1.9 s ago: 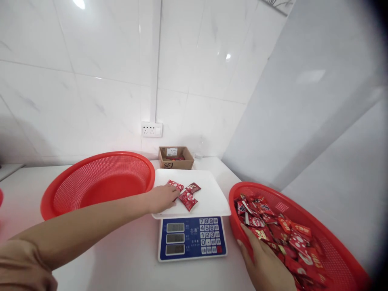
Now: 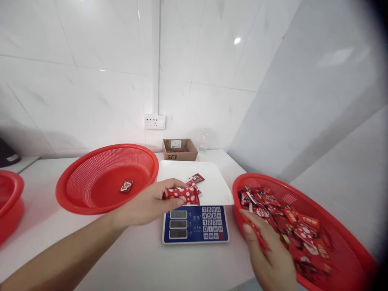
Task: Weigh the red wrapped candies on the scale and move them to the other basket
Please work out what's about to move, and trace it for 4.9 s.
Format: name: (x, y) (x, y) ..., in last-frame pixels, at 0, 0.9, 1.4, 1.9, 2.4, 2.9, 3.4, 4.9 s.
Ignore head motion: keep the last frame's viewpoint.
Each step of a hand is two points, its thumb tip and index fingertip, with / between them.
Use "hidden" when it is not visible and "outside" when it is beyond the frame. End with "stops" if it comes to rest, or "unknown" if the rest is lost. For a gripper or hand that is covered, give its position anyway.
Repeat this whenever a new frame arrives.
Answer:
red polka-dot candy: (183, 195) (189, 193) (106, 195) stops
red candy with white ends: (194, 187) (194, 187) (190, 187) (187, 187) (177, 195) (175, 197) (125, 195) (125, 195)
small dark red candy with white emblem: (196, 179) (196, 179) (196, 179) (196, 179) (196, 179) (196, 179) (196, 179) (167, 176)
left hand: (185, 199)/(188, 193) (163, 195)/(163, 188) (172, 203)/(176, 197) (172, 191)/(173, 183) (170, 194)/(173, 190) (164, 187)/(165, 184) (151, 181)/(151, 169) (149, 179)/(149, 175)
right hand: (242, 227)/(239, 213) (199, 184)/(200, 201) (175, 172)/(175, 168) (182, 192)/(182, 181) (176, 193)/(175, 196) (172, 188)/(169, 190) (154, 174)/(153, 164) (171, 173)/(169, 179)

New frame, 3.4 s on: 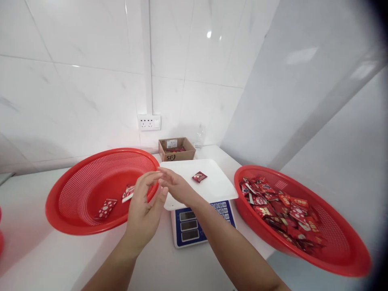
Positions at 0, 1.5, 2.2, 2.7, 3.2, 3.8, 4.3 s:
small dark red candy with white emblem: (199, 177) (174, 179) (128, 173) stops
maroon candy with white logo: hidden hidden hidden hidden hidden (207, 161) (169, 178)
red candy with yellow lettering: hidden hidden hidden hidden hidden (216, 165) (185, 179)
red candy with black and white lettering: hidden hidden hidden hidden hidden (221, 186) (203, 191)
left hand: (165, 188)/(162, 175) (162, 186)/(160, 182) (177, 195)/(173, 183) (185, 202)/(181, 189) (189, 203)/(186, 193) (186, 200)/(187, 192) (181, 203)/(181, 187)
right hand: (161, 178)/(158, 168) (181, 175)/(178, 182) (248, 196)/(245, 186) (266, 228)/(249, 207) (267, 213)/(260, 211) (215, 170)/(213, 169) (194, 169)/(194, 166)

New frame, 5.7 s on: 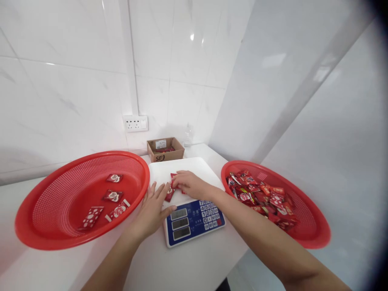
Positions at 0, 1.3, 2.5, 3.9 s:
handful of small red candies: hidden hidden (251, 188) (187, 179)
left hand: (175, 205)/(171, 184) (175, 204)/(175, 194) (186, 204)/(185, 192) (178, 204)/(178, 190)
right hand: (180, 185)/(173, 188) (192, 187)/(191, 183) (253, 191)/(246, 189) (197, 181)/(186, 176)

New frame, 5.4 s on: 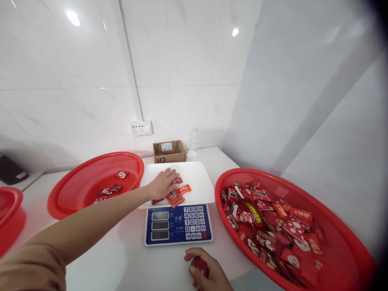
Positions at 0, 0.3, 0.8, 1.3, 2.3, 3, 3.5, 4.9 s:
red candy with gold label: (199, 269) (200, 271) (179, 237) (180, 212) (182, 220) (164, 245) (181, 243) (187, 234)
right hand: (190, 266)/(185, 257) (191, 255)/(189, 247) (180, 228)/(178, 212) (184, 204)/(183, 202) (187, 210)/(186, 207) (166, 241)/(164, 239) (185, 228)/(187, 241) (193, 223)/(192, 230)

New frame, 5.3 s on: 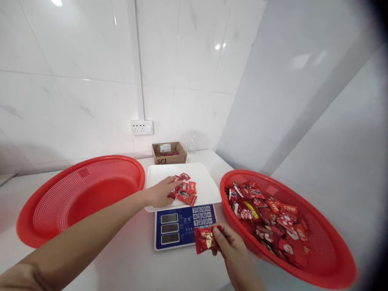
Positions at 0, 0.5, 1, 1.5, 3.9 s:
red candy with yellow lettering: (174, 193) (151, 194) (125, 195) (122, 185) (122, 185)
red candy with black and white lettering: (186, 196) (186, 196) (186, 196) (194, 191) (112, 202)
red candy with gold label: (206, 238) (206, 242) (209, 238) (218, 245) (181, 185)
left hand: (172, 198)/(180, 180) (167, 182)/(174, 180) (143, 178)/(145, 166) (199, 202)/(199, 184) (163, 224)/(170, 204)
right hand: (212, 226)/(209, 235) (211, 228)/(207, 236) (211, 224)/(208, 233) (222, 232)/(217, 239) (242, 225)/(231, 200)

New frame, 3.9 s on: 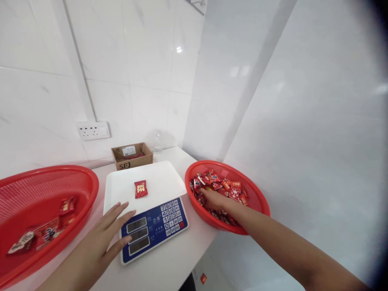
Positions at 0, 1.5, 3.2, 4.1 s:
left hand: (126, 236)/(134, 211) (129, 240)/(138, 218) unknown
right hand: (205, 210)/(197, 191) (212, 191)/(205, 182) (200, 198)/(193, 184) (192, 201)/(190, 191)

